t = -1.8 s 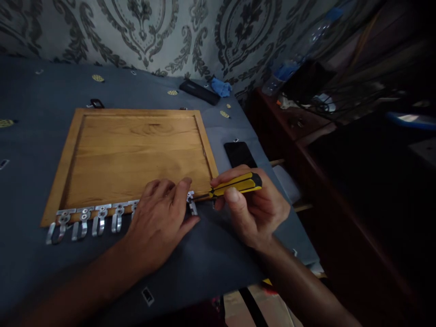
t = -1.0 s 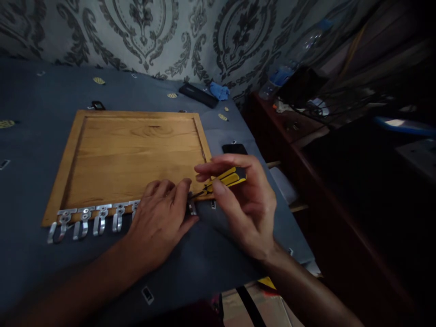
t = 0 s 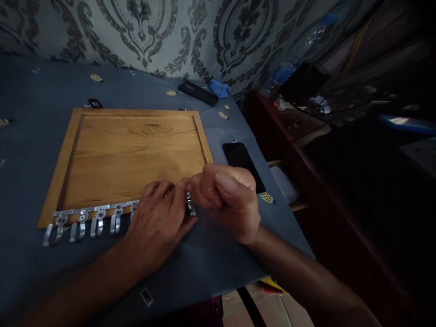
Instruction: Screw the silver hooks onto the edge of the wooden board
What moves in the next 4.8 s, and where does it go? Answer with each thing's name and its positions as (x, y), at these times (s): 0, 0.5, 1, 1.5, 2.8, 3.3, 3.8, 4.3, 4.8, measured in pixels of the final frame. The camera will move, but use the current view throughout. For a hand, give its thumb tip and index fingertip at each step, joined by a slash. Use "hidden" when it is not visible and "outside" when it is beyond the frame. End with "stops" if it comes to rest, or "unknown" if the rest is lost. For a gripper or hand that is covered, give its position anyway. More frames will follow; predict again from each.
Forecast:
yellow and black screwdriver: (256, 187) (285, 190) (244, 187) hidden (219, 192) (307, 196) (263, 193) (247, 193) (233, 188)
left hand: (193, 211)/(195, 189) (190, 210)/(193, 184) (190, 210)/(192, 187) (191, 210)/(194, 189) (193, 207)/(195, 180) (189, 210)/(193, 180) (189, 212)/(191, 186) stops

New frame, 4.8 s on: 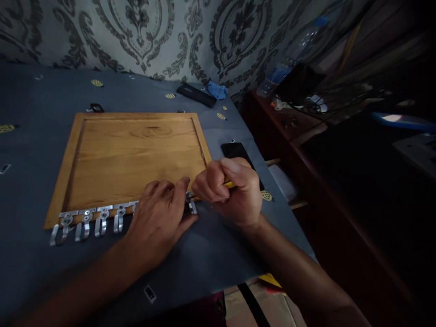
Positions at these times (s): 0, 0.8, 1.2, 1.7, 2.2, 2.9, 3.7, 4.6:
yellow and black screwdriver: (228, 184) (285, 192) (276, 225) (262, 239) (243, 198) (230, 193) stops
left hand: (190, 209)/(192, 186) (186, 211)/(183, 187) (107, 265)/(112, 251) (33, 267)/(32, 254) (33, 273)/(39, 251) outside outside (192, 214)/(192, 188)
right hand: (223, 145)/(231, 195) (301, 159)/(281, 206) (307, 210)/(274, 222) (276, 247)/(257, 228) (248, 211)/(241, 189) (213, 220)/(207, 215) (188, 212)/(190, 217) (229, 205)/(231, 189)

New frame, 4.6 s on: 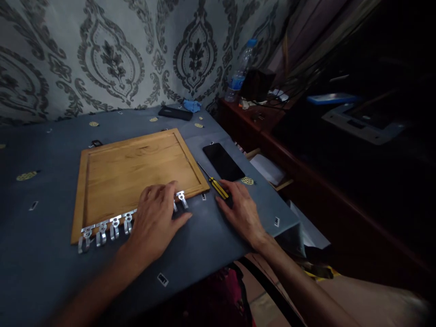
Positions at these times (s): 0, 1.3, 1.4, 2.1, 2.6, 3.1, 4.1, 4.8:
yellow and black screwdriver: (215, 185) (197, 178) (195, 178) (184, 176) (180, 174) (177, 172) (182, 171) (182, 171)
right hand: (218, 196)/(217, 183) (202, 175)/(200, 171) (198, 176)/(196, 173) (178, 176)/(178, 171) (173, 182)/(183, 180) (174, 178)/(178, 177) (178, 174)/(178, 174) (175, 177)/(188, 174)

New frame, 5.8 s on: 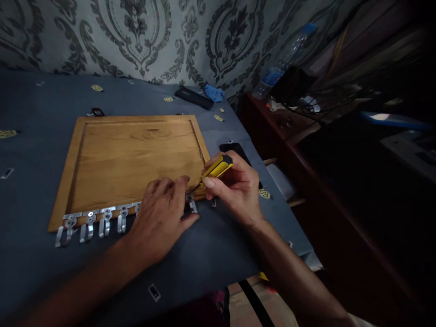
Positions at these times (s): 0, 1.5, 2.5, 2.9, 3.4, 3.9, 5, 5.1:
yellow and black screwdriver: (213, 173) (208, 177) (221, 175) (210, 182) (207, 176) stops
right hand: (197, 181)/(207, 174) (202, 185)/(197, 177) (210, 176)/(218, 177) (195, 191)/(206, 180) (190, 187)/(200, 184) (189, 183)/(207, 187) (206, 181)/(199, 165) (202, 182)/(196, 171)

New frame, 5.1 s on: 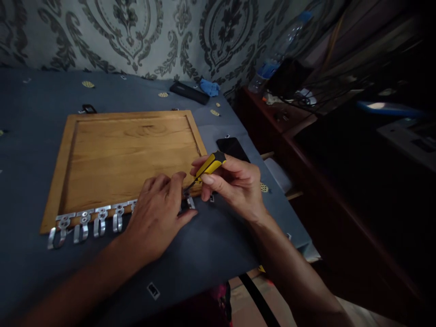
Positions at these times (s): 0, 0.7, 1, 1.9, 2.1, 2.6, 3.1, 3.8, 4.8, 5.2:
yellow and black screwdriver: (206, 169) (217, 168) (213, 168) (226, 168) (220, 169) (213, 171) (207, 170) (208, 171) (220, 168) (217, 170)
right hand: (198, 176)/(192, 165) (207, 172)/(203, 166) (202, 173)/(199, 169) (213, 170)/(219, 169) (208, 173)/(215, 172) (196, 176)/(206, 176) (196, 179)/(193, 170) (197, 180)/(194, 172) (208, 173)/(205, 167) (206, 176)/(205, 174)

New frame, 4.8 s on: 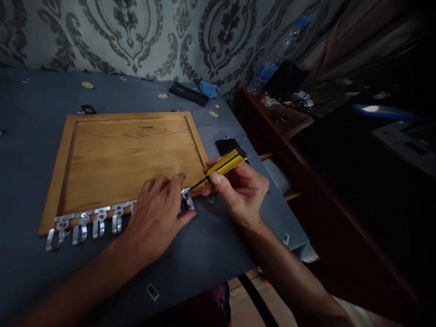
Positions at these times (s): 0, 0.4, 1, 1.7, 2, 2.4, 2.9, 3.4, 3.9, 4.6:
yellow and black screwdriver: (220, 169) (217, 172) (215, 177) (210, 178) (211, 178) (215, 177) (214, 171) (211, 173) (228, 169) (232, 160)
left hand: (187, 206)/(187, 180) (188, 206)/(188, 181) (187, 206)/(188, 181) (187, 207)/(189, 180) (187, 207)/(189, 179) (187, 207)/(188, 180) (188, 207)/(187, 184) (188, 206)/(188, 183) (188, 206)/(187, 181) (163, 203)/(155, 188)
right hand: (208, 174)/(205, 168) (206, 177)/(205, 175) (197, 186)/(203, 186) (201, 185)/(193, 179) (197, 185)/(202, 197) (208, 183)/(199, 177) (206, 174)/(199, 169) (199, 178)/(196, 176) (217, 173)/(212, 166) (224, 160)/(218, 155)

